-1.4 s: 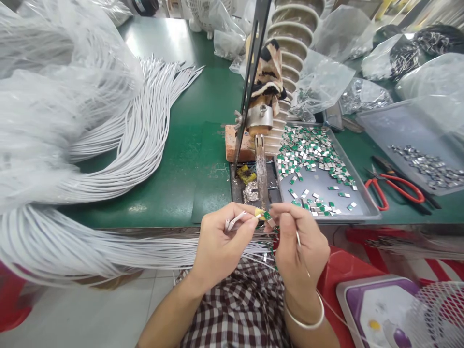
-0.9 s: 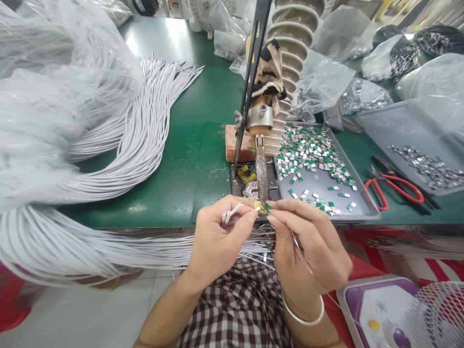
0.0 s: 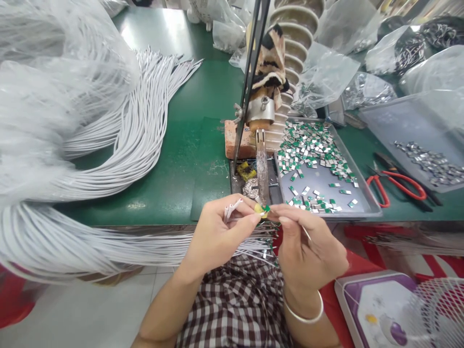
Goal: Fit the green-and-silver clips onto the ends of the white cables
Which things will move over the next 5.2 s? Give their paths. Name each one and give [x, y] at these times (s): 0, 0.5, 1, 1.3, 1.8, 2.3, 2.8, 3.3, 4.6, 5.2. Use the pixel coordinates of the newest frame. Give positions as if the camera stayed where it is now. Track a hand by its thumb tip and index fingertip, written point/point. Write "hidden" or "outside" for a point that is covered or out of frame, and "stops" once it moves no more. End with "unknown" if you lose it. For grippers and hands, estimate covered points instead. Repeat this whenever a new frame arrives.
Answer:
small bunch of white cables: [231, 210] [227, 207] [251, 234] [260, 255] [245, 242] [243, 231] [230, 226] [229, 224] [228, 216] [225, 214]
thin solder wire: [306, 234] [303, 241] [297, 240] [313, 273] [320, 267] [330, 254] [305, 248] [314, 248] [305, 253] [301, 257]
green-and-silver clip: [266, 209] [261, 205] [274, 232] hidden hidden hidden hidden hidden hidden hidden
green-and-silver clip: hidden hidden hidden hidden hidden hidden [267, 210] [270, 214] [262, 203] [260, 202]
left hand: [258, 214]/[255, 227] [257, 214]/[251, 226] [268, 236]/[262, 247] [256, 246]/[269, 260] [264, 234]/[263, 248] [259, 227]/[263, 232] [253, 215]/[259, 229] [251, 215]/[255, 230] [256, 215]/[253, 228] [253, 211]/[250, 226]
right hand: [282, 214]/[277, 211] [275, 214]/[271, 213] [283, 238]/[270, 227] [272, 245]/[274, 247] [275, 240]/[270, 247] [293, 189]/[293, 192] [271, 215]/[270, 215] [289, 215]/[285, 207] [281, 211]/[278, 207] [271, 210]/[270, 206]

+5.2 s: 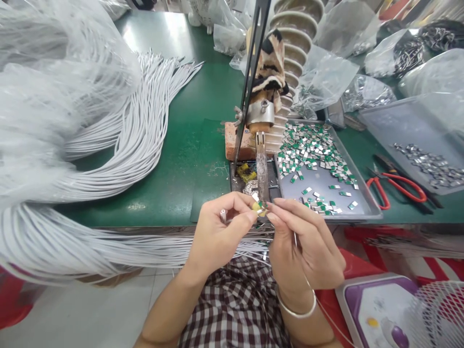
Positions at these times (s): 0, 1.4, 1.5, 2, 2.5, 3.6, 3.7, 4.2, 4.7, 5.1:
small bunch of white cables: [225, 216] [243, 237] [244, 237] [235, 229] [236, 230] [235, 230] [234, 231] [230, 228] [229, 225] [232, 229]
thin solder wire: [301, 259] [351, 263] [359, 249] [326, 252] [320, 266] [305, 279] [304, 279] [315, 249] [298, 275] [315, 274]
green-and-silver clip: hidden hidden hidden [279, 215] [269, 215] [270, 215] [269, 215] [269, 216] [266, 207] [268, 215]
left hand: [253, 213]/[249, 228] [253, 233]/[261, 241] [254, 234]/[264, 240] [254, 219]/[258, 231] [258, 221]/[262, 231] [257, 222]/[262, 232] [257, 223]/[263, 234] [254, 219]/[257, 234] [251, 215]/[257, 228] [253, 219]/[257, 230]
right hand: [271, 212]/[269, 208] [309, 200]/[299, 205] [311, 188]/[309, 193] [284, 210]/[287, 213] [276, 212]/[275, 212] [271, 217]/[273, 215] [271, 218]/[273, 216] [295, 210]/[294, 204] [270, 217]/[272, 215] [286, 216]/[276, 229]

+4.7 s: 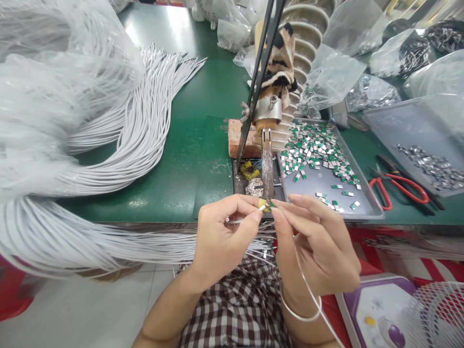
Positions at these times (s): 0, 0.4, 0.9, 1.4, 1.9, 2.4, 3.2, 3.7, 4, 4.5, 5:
small bunch of white cables: [233, 222] [236, 226] [234, 220] [234, 218] [240, 228] [251, 253] [265, 247] [251, 226] [244, 227] [244, 227] [240, 223]
thin solder wire: [303, 273] [320, 273] [312, 265] [308, 274] [314, 268] [300, 310] [341, 281] [336, 248] [320, 273] [325, 274] [312, 270]
green-and-silver clip: [270, 205] [272, 214] [263, 203] [262, 200] [268, 216] hidden hidden hidden hidden hidden hidden
left hand: [255, 213]/[261, 226] [257, 217]/[261, 228] [259, 214]/[258, 230] [260, 211]/[259, 225] [260, 223]/[260, 239] [252, 263]/[266, 219] [265, 236]/[265, 247] [258, 224]/[262, 231] [260, 218]/[266, 230] [256, 218]/[261, 232] [251, 211]/[256, 226]
right hand: [274, 215]/[277, 213] [291, 215]/[280, 227] [285, 212]/[283, 208] [276, 210]/[276, 208] [274, 214]/[273, 211] [258, 255]/[257, 256] [282, 230]/[277, 246] [303, 192]/[299, 201] [278, 214]/[276, 216] [294, 216]/[285, 212] [286, 199]/[282, 205]

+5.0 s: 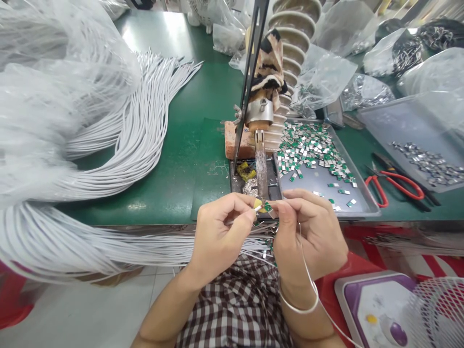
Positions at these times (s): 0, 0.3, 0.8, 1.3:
thin solder wire: [306, 267] [307, 268] [308, 272] [314, 272]
green-and-silver clip: [268, 208] [267, 211] [265, 210] [259, 202]
left hand: [247, 211]/[252, 225] [247, 211]/[252, 227] [256, 220]/[257, 231] [253, 215]/[250, 229]
right hand: [280, 198]/[277, 204] [276, 203]/[274, 207] [274, 211]/[271, 223] [283, 212]/[281, 204]

